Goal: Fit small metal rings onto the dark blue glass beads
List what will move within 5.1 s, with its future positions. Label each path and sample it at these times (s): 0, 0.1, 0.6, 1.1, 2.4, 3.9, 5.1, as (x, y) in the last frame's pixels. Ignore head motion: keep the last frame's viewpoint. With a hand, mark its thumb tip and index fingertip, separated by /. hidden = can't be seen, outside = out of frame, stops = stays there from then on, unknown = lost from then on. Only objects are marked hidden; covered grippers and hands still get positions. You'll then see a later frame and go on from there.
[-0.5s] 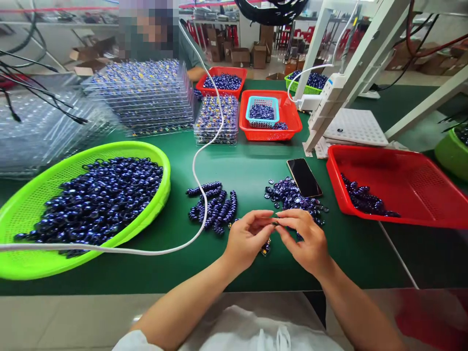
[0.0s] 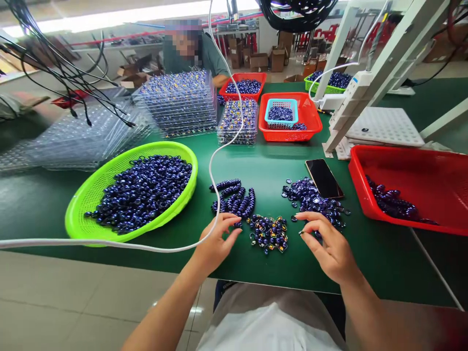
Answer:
dark blue bead with gold fitting: (301, 232) (295, 230) (293, 232) (284, 219) (301, 217) (295, 220) (288, 222)
small metal ring: hidden hidden hidden (277, 219) (294, 215) hidden hidden
left hand: (239, 228)/(242, 219) (240, 230)/(245, 222) (232, 228)/(239, 224) (277, 227)/(277, 211) (295, 221)/(296, 213) (296, 221)/(298, 216) (290, 218)/(292, 217)
right hand: (306, 236)/(305, 239) (303, 233)/(302, 236) (298, 235)/(298, 238) (295, 240)/(293, 240) (309, 223)/(306, 222) (299, 220)/(299, 222) (295, 229)/(289, 223)

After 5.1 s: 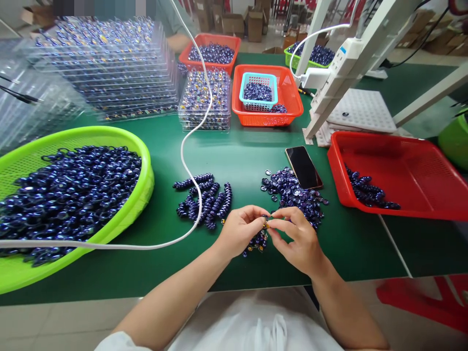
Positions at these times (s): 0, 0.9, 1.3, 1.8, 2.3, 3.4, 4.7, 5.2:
dark blue bead with gold fitting: (266, 224) (274, 226) (269, 226) (275, 226) (273, 228) (274, 227) (277, 227) (257, 204)
left hand: (269, 220)/(271, 218) (276, 228)/(282, 222) (271, 222)/(273, 219) (276, 223)/(274, 215) (273, 225)/(277, 220) (271, 225)/(279, 220) (277, 227)/(275, 225) (260, 206)/(259, 198)
right hand: (274, 231)/(268, 226) (278, 221)/(279, 224) (280, 235)/(266, 237) (283, 227)/(279, 224) (281, 226)/(277, 223) (282, 226)/(278, 223) (281, 224)/(277, 225) (273, 198)/(274, 201)

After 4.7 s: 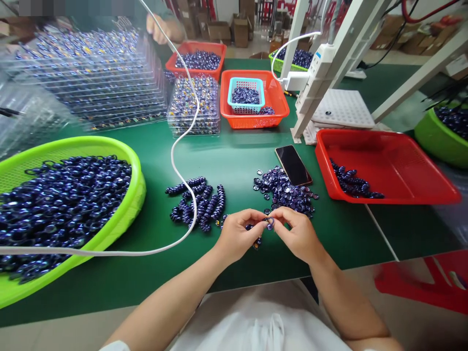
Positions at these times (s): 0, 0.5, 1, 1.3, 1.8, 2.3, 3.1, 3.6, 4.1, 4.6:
dark blue bead with gold fitting: (269, 223) (249, 202) (259, 219) (259, 217) (259, 217) (261, 220) (267, 227) (268, 217) (264, 227) (266, 225)
left hand: (269, 223)/(267, 221) (251, 204)/(250, 196) (261, 217)/(261, 214) (261, 216)/(260, 211) (261, 212)/(260, 207) (264, 217)/(262, 211) (264, 223)/(271, 217) (265, 220)/(269, 211) (265, 219)/(265, 222) (273, 235)/(273, 217)
right hand: (273, 219)/(269, 221) (265, 197)/(266, 199) (272, 216)/(269, 212) (271, 215)/(265, 209) (268, 221)/(267, 219) (269, 218)/(266, 215) (269, 219)/(264, 214) (272, 216)/(267, 211) (267, 225)/(262, 215) (267, 228)/(263, 222)

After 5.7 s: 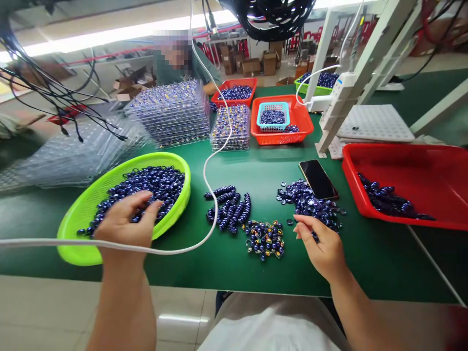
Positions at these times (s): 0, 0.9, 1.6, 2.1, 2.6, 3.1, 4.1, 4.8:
dark blue bead with gold fitting: hidden (285, 228) (281, 229) (278, 238) (285, 234) (284, 236) (285, 223) (290, 228)
left hand: (163, 201)/(148, 192) (285, 231)/(288, 226) (281, 228)/(285, 223) (273, 243)/(280, 232) (235, 232)/(236, 229) (233, 234)/(232, 234) (286, 215)/(286, 211) (288, 234)/(295, 226)
right hand: (301, 227)/(294, 218) (291, 227)/(287, 228) (289, 235)/(283, 226) (288, 239)/(284, 241) (290, 236)/(289, 240) (290, 239)/(290, 243) (293, 235)/(290, 234) (294, 230)/(294, 234)

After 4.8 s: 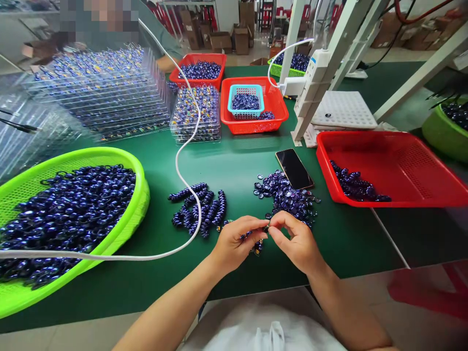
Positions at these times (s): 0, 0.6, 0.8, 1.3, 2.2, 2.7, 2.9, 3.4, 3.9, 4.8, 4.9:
dark blue bead with gold fitting: (267, 227) (266, 231) (265, 231) (265, 232) (261, 228) (257, 230) (260, 230) (263, 230) (264, 229) (261, 233) (262, 233)
left hand: (266, 234)/(273, 225) (266, 234)/(272, 225) (266, 234)/(272, 225) (263, 233)/(272, 226) (261, 224)/(261, 220) (259, 226)/(260, 223) (260, 226)/(264, 221) (264, 232)/(267, 224) (264, 229)/(264, 225) (260, 224)/(261, 219) (260, 224)/(261, 219)
right hand: (271, 228)/(272, 232) (270, 228)/(272, 234) (269, 228)/(272, 234) (267, 228)/(271, 232) (274, 222)/(270, 226) (264, 235)/(259, 234) (268, 230)/(264, 230) (267, 227)/(272, 230) (269, 230)/(268, 229) (268, 235)/(261, 233) (269, 237)/(261, 232)

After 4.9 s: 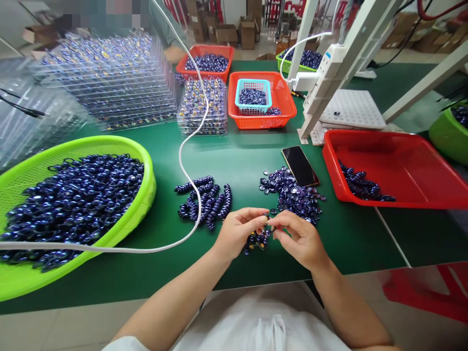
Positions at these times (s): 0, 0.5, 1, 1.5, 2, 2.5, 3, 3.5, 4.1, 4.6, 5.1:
dark blue bead with gold fitting: (269, 226) (267, 225) (269, 226) (269, 226) (272, 227) (273, 229) (265, 218) (260, 215) (258, 215) (265, 218) (266, 222)
left hand: (268, 218)/(269, 213) (269, 221)/(269, 216) (270, 225)/(271, 218) (270, 226)/(272, 217) (271, 227)/(273, 221) (269, 226)/(273, 223) (267, 219)/(266, 215) (263, 213)/(263, 210) (262, 214)/(262, 211) (265, 216)/(264, 209) (267, 219)/(267, 211)
right hand: (276, 230)/(269, 226) (277, 227)/(272, 222) (279, 227)/(272, 221) (278, 226)/(273, 222) (279, 224)/(275, 221) (278, 223)/(276, 225) (296, 213)/(292, 212) (276, 212)/(274, 215) (276, 218)/(270, 212) (273, 219)/(272, 214) (272, 220)/(270, 216)

